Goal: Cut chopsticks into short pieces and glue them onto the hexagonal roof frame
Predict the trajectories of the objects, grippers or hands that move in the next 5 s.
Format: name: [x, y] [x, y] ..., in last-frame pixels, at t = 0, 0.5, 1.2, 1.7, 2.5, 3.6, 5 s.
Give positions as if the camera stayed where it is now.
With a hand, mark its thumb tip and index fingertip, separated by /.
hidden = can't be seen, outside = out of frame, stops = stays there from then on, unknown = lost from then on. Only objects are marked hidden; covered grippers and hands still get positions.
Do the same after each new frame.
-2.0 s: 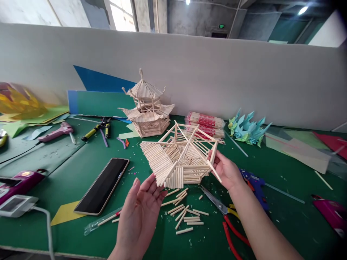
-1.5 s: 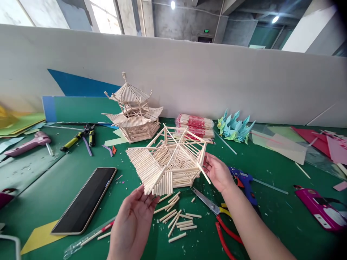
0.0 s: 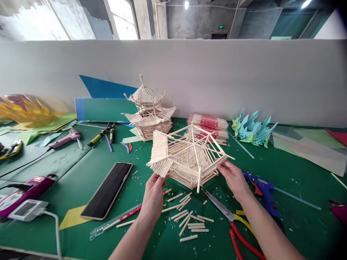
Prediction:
hexagonal chopstick roof frame: [188, 155] [185, 157] [180, 160] [182, 162] [182, 162] [182, 163] [184, 154]
red and yellow scissors: [235, 220] [235, 220] [236, 219] [246, 212] [260, 209] stops
left hand: [167, 172]/[169, 170] [167, 177]/[170, 170] [166, 195]/[166, 189] [170, 211]/[177, 201] [167, 213]/[174, 210] [167, 211]/[173, 208] [209, 175]/[212, 180]
right hand: [217, 163]/[215, 161] [215, 159]/[214, 157] [250, 224]/[245, 209] [259, 225]/[256, 216] [212, 195]/[219, 178] [209, 183]/[211, 174] unknown

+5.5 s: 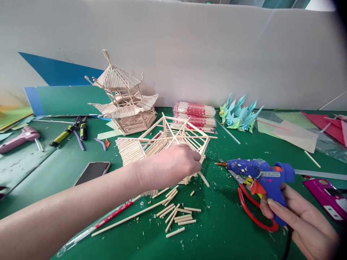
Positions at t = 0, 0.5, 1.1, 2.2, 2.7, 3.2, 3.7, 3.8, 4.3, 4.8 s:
blue hot glue gun: [263, 179] [255, 199] [251, 201] [247, 200] [246, 201] [249, 207] [255, 207] [259, 208] [279, 199] [259, 165]
right hand: [268, 199]/[262, 195] [250, 225]/[248, 215] [241, 222]/[240, 215] [237, 220]/[236, 213] [235, 222]/[236, 218] [237, 226]/[237, 216] [245, 225]/[243, 217] [250, 225]/[247, 217] [267, 216]/[269, 211] [261, 171]/[264, 172]

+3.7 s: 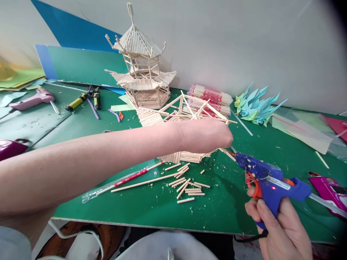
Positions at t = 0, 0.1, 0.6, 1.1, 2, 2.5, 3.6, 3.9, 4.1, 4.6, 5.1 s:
blue hot glue gun: [270, 185] [274, 186] [295, 182] [269, 156] [267, 158] stops
left hand: [214, 140]/[212, 151] [214, 141]/[211, 152] [213, 143]/[211, 153] [211, 143]/[210, 153] [207, 149]/[213, 151] [209, 149]/[213, 150] [210, 149]/[211, 152] [210, 150]/[211, 152] [210, 150]/[211, 152] [208, 149]/[211, 152] [209, 138]/[211, 142]
right hand: [258, 198]/[256, 192] [262, 199]/[260, 193] [279, 195]/[281, 191] [271, 161]/[274, 162] [218, 154]/[221, 145] [219, 152]/[220, 149] [220, 152]/[220, 149] [220, 152]/[220, 148] [221, 152]/[220, 149] [220, 152]/[219, 149] [218, 153]/[224, 142]

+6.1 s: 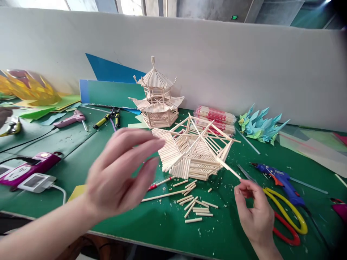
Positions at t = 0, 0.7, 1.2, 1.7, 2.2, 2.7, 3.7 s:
left hand: [151, 157]/[172, 144] [162, 193]/[164, 196] [163, 195]/[164, 196] [160, 190]/[164, 190] [155, 188]/[158, 189] [155, 185]/[157, 184] [208, 198]/[208, 209]
right hand: [238, 188]/[240, 181] [195, 203]/[192, 201] [202, 191]/[196, 186] [200, 191]/[194, 190] [199, 201]/[188, 201] [200, 202]/[192, 201] [207, 191]/[206, 200]

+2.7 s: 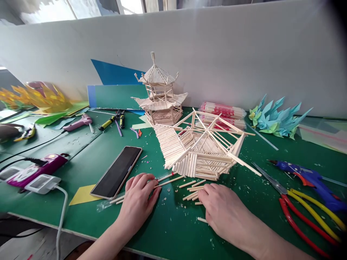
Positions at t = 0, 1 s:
left hand: [159, 187]/[160, 185] [220, 200]/[220, 214]
right hand: [210, 206]/[200, 205] [218, 191]/[218, 204]

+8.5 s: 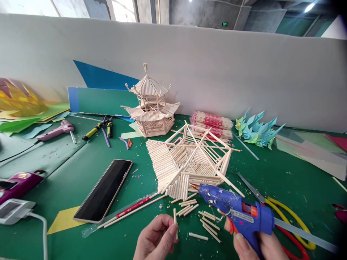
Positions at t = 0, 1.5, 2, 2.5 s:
short chopstick piece: hidden [175, 216] [181, 222] [189, 229]

